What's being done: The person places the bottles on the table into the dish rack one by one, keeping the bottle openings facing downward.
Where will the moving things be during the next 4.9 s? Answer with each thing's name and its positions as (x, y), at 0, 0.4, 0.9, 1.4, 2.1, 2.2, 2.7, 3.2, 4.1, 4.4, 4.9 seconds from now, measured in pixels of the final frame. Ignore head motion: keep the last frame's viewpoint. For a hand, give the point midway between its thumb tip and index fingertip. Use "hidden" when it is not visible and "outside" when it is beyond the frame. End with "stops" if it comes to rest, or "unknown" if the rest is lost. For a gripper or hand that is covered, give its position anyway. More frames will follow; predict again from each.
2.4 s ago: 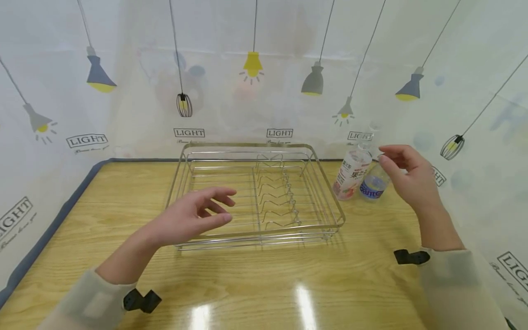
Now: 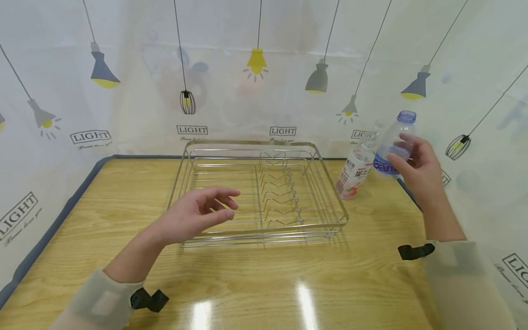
small clear bottle with blue label: (394, 147) (370, 143) (319, 156) (278, 171) (264, 186) (264, 187) (254, 185) stops
left hand: (240, 203) (239, 200) (246, 189) (253, 174) (254, 184) (252, 185) (237, 186) (236, 187) (250, 185) stops
right hand: (388, 145) (365, 144) (318, 156) (282, 173) (266, 188) (266, 188) (279, 181) (279, 182) (275, 175) (273, 173) (272, 163)

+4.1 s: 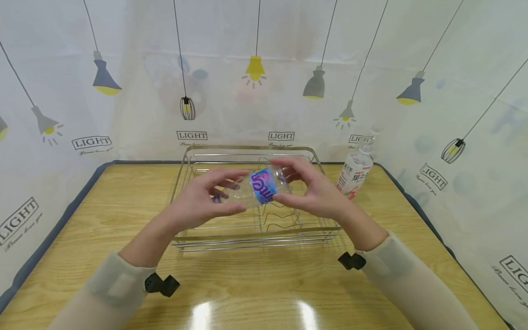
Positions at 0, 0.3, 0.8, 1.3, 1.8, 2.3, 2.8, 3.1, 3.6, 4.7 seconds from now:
small clear bottle with blue label: (253, 188) (254, 189) (255, 185) (252, 178) (256, 179) (257, 179) (261, 176) (263, 176) (263, 176) (252, 149)
left hand: (249, 189) (250, 191) (251, 189) (250, 179) (253, 179) (254, 179) (230, 179) (199, 189) (178, 211) (179, 211)
right hand: (274, 179) (271, 176) (270, 167) (263, 170) (261, 169) (261, 169) (265, 167) (268, 167) (268, 166) (256, 141)

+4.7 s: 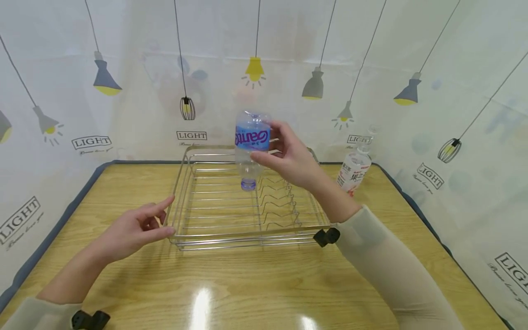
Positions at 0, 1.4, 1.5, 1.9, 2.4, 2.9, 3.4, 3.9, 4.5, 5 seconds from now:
small clear bottle with blue label: (252, 148) (205, 129) (206, 133) (205, 147) (203, 158) (203, 162) stops
right hand: (256, 141) (213, 123) (213, 126) (213, 141) (211, 150) (210, 154) (210, 157) (210, 159) (212, 157) (219, 144)

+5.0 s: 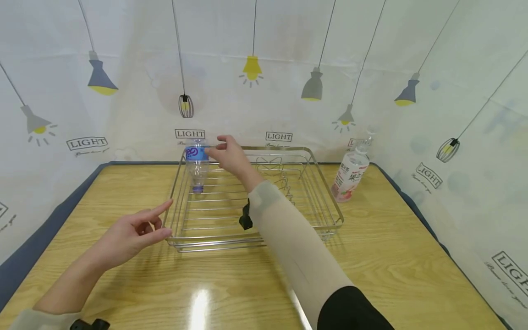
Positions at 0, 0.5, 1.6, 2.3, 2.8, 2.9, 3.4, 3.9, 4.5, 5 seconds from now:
tea bottle with white and pink label: (351, 174) (351, 174) (351, 174) (351, 174) (351, 174) (351, 174) (351, 173) (355, 169) (357, 161) (346, 152)
right hand: (216, 144) (221, 116) (338, 145) (363, 158) (355, 162) (354, 163) (352, 163) (356, 157) (356, 146) (345, 139)

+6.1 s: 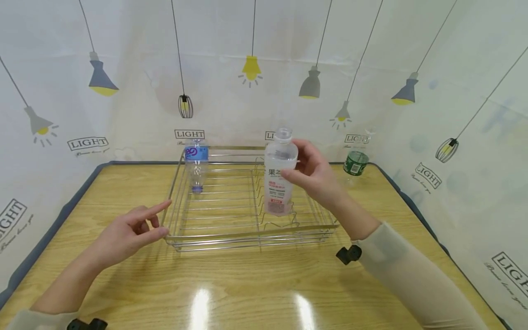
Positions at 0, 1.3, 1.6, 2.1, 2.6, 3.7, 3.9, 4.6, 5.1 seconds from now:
tea bottle with white and pink label: (280, 174) (267, 180) (266, 185) (258, 182) (250, 175) (257, 174) (258, 173) (258, 175) (257, 170)
left hand: (175, 213) (240, 166) (254, 168) (247, 172) (228, 170) (230, 177) (231, 181) (247, 181) (248, 179)
right hand: (282, 159) (267, 163) (265, 171) (271, 173) (278, 177) (287, 168) (289, 163) (281, 157) (271, 148)

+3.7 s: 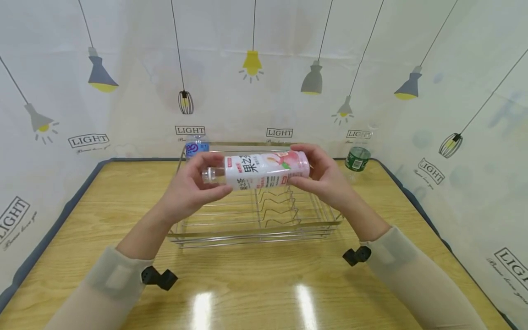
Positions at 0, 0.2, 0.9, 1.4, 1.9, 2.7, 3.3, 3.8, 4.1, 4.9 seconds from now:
tea bottle with white and pink label: (258, 171) (259, 170) (259, 172) (259, 167) (251, 158) (251, 160) (251, 157) (258, 150) (257, 147) (244, 126)
left hand: (231, 174) (232, 178) (248, 178) (250, 176) (248, 169) (246, 169) (234, 172) (188, 184) (174, 199) (178, 206)
right hand: (289, 165) (291, 160) (282, 153) (272, 145) (261, 152) (257, 156) (258, 154) (264, 147) (265, 145) (250, 124)

